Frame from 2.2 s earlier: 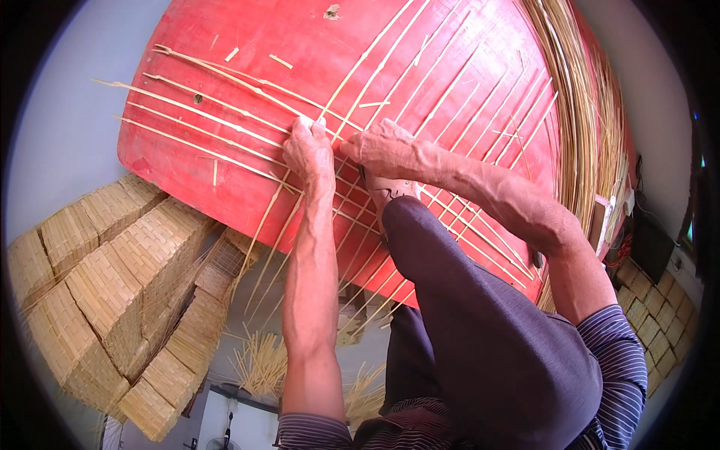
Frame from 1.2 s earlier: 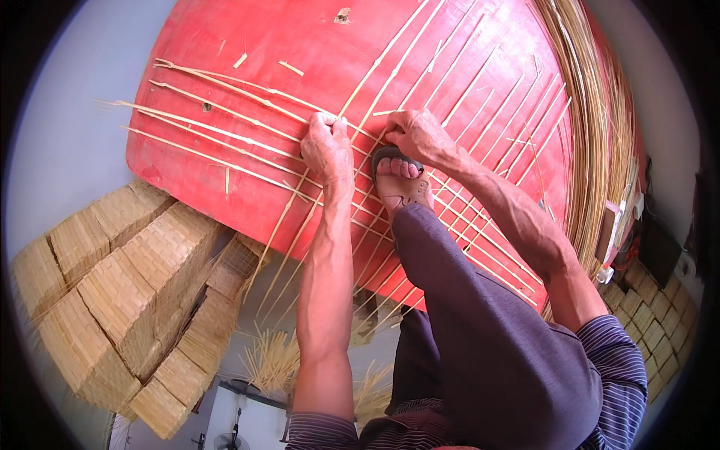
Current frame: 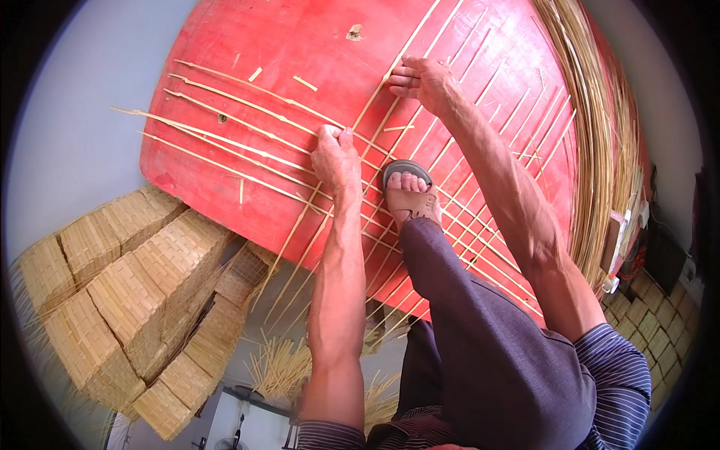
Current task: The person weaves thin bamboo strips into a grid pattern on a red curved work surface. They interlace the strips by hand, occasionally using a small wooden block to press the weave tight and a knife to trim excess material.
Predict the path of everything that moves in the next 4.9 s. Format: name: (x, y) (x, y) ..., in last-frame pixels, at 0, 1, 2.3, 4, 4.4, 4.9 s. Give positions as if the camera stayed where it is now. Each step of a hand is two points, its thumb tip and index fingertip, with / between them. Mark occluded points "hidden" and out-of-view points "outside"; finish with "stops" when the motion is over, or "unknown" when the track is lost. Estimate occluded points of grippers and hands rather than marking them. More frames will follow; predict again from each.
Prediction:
thin bamboo strip: (354, 126) (342, 139) stops
thin bamboo strip: (374, 139) (361, 130) (372, 136) (354, 139) stops
long thin bamboo strip: (379, 150) (403, 155) stops
left hand: (347, 128)/(338, 136) (346, 127)/(352, 136) (366, 142)/(361, 150) (367, 192)/(353, 189) (366, 196)/(353, 193) (370, 171)/(366, 175)
right hand: (403, 56)/(398, 63) (363, 118)/(360, 126) (393, 93)/(390, 101) (467, 356)/(465, 352) (479, 356)/(477, 354) (456, 93)/(442, 90)

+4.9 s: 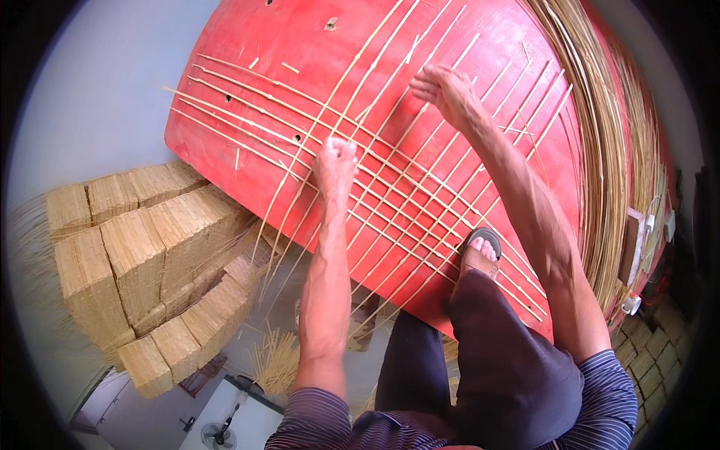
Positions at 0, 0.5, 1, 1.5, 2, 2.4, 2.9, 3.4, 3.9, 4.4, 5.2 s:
left hand: (352, 144)/(349, 149) (358, 125)/(356, 130) (359, 126)/(357, 128) (358, 127)/(354, 131) (358, 125)/(356, 130) (358, 126)/(354, 130) (358, 126)/(355, 130) (359, 127)/(355, 130) (362, 127)/(357, 128) (367, 126)/(339, 121) (376, 137)/(372, 141)
right hand: (426, 64)/(421, 68) (410, 47)/(405, 57) (372, 97)/(369, 109) (373, 109)/(371, 120) (372, 116)/(371, 126) (371, 118)/(366, 125) (368, 108)/(367, 118) (369, 122)/(365, 128) (372, 120)/(368, 123) (357, 97)/(358, 90) (422, 69)/(419, 80)

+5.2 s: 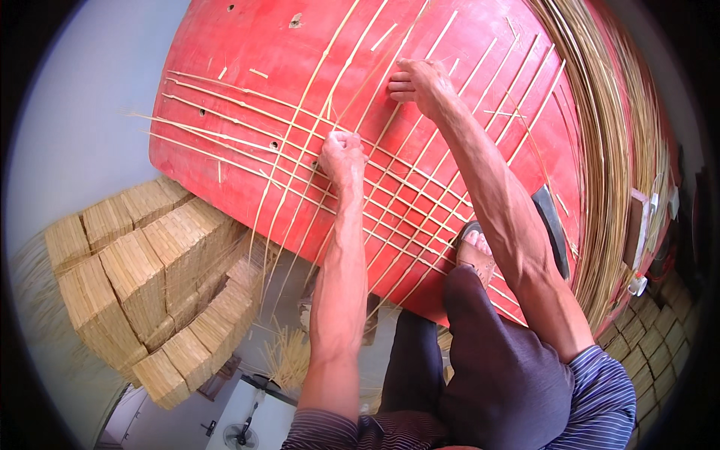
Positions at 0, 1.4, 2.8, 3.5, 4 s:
shorter thin bamboo strip: (390, 164) (390, 164) (390, 164) (408, 158) (409, 157)
left hand: (357, 134)/(353, 139) (354, 136)/(353, 140) (374, 142)/(371, 149) (394, 155)/(390, 160) (393, 155)/(390, 159)
right hand: (397, 58)/(397, 68) (345, 105)/(344, 109) (387, 134)/(387, 145) (426, 88)/(425, 95) (408, 130)/(403, 143)

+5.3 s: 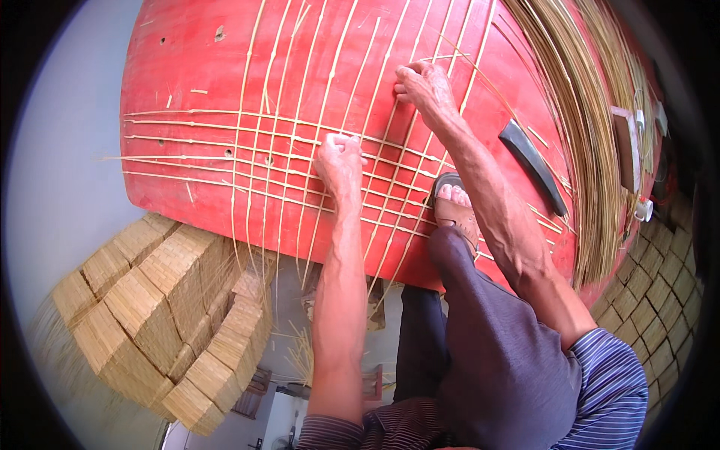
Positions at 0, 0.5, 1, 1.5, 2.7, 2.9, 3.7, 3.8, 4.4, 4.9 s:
thin bamboo strip: (379, 152) (379, 152) (379, 152) (389, 140) (392, 141) (394, 141) (397, 150) stops
thin bamboo strip: (399, 161) (399, 161) (399, 161) (399, 161) (399, 161) (399, 161) (412, 149) (411, 149) (416, 148) (410, 150)
left hand: (355, 137)/(352, 143) (361, 137)/(359, 140) (360, 134)/(360, 141) (380, 140)/(378, 145) (375, 141)/(371, 147) (378, 140)/(374, 146) (401, 149)/(398, 152) (398, 149)/(395, 153) (403, 149)/(401, 150) (396, 149)/(393, 155)
right hand: (396, 68)/(397, 74) (371, 74)/(371, 81) (365, 124)/(367, 138) (401, 65)/(402, 75) (386, 120)/(388, 135) (385, 120)/(386, 131) (417, 94)/(416, 99) (412, 100)/(410, 108) (449, 99)/(450, 98) (551, 156)/(551, 156)

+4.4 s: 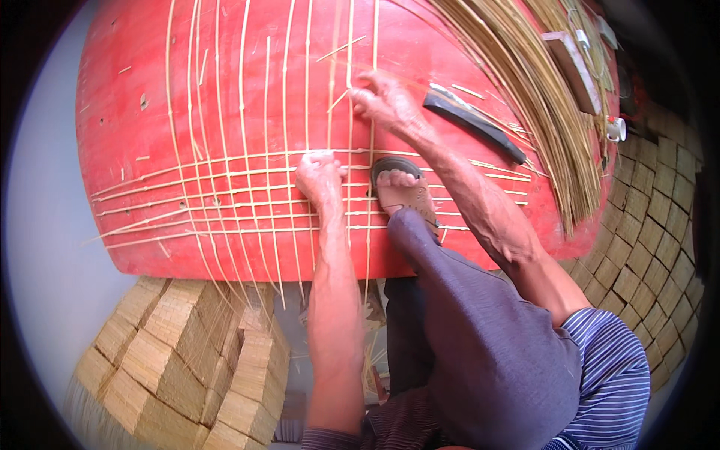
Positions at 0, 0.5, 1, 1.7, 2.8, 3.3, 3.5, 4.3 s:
thin bamboo strip: (350, 159) (350, 159) (350, 159) (347, 154) (345, 154) (348, 154) (346, 156) (333, 153)
thin tapered bamboo sliver: (409, 67) (413, 67) (464, 62) hidden hidden hidden hidden hidden
left hand: (329, 154)/(328, 155) (321, 157)/(322, 163) (345, 150)/(343, 157) (349, 154)/(347, 162) (342, 157)/(344, 160) (343, 157)/(347, 163) (340, 153)/(344, 164) (348, 160)/(347, 164)
right hand: (352, 91)/(357, 89) (486, 106)/(486, 106) (506, 106)/(503, 104) (370, 76)/(372, 73) (333, 126)/(340, 136) (348, 144)/(353, 154) (347, 147)/(350, 154) (359, 93)/(361, 111)

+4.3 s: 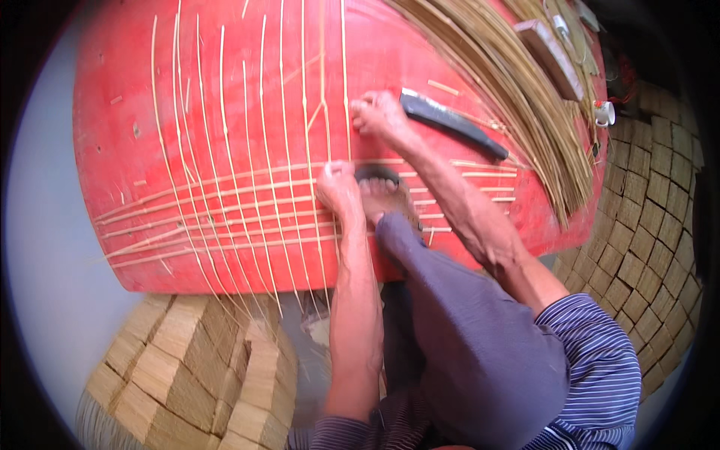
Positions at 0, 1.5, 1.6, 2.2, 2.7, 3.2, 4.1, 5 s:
thin bamboo strip: (311, 174) (311, 174) (311, 174) (311, 174) (311, 174) (311, 174) (311, 174) (318, 255)
thin bamboo strip: (330, 162) (347, 237) (347, 237) (347, 237) (347, 237) (347, 237) (350, 243) (351, 243)
thin bamboo strip: (350, 157) (362, 162) (357, 187) (364, 239) (360, 244) (360, 245) (351, 253) (351, 253)
left hand: (345, 167)/(344, 171) (359, 167)/(356, 165) (358, 212)/(355, 209) (373, 277)/(359, 277) (372, 246)/(375, 245) (378, 237)/(381, 243) (358, 255)/(353, 257) (342, 273)/(328, 280)
right hand: (351, 103)/(354, 121) (381, 133)/(380, 132) (375, 172)/(376, 166) (368, 230)/(374, 223) (370, 227)/(370, 222) (374, 229)/(372, 223) (350, 226)/(352, 221) (332, 230)/(333, 223)

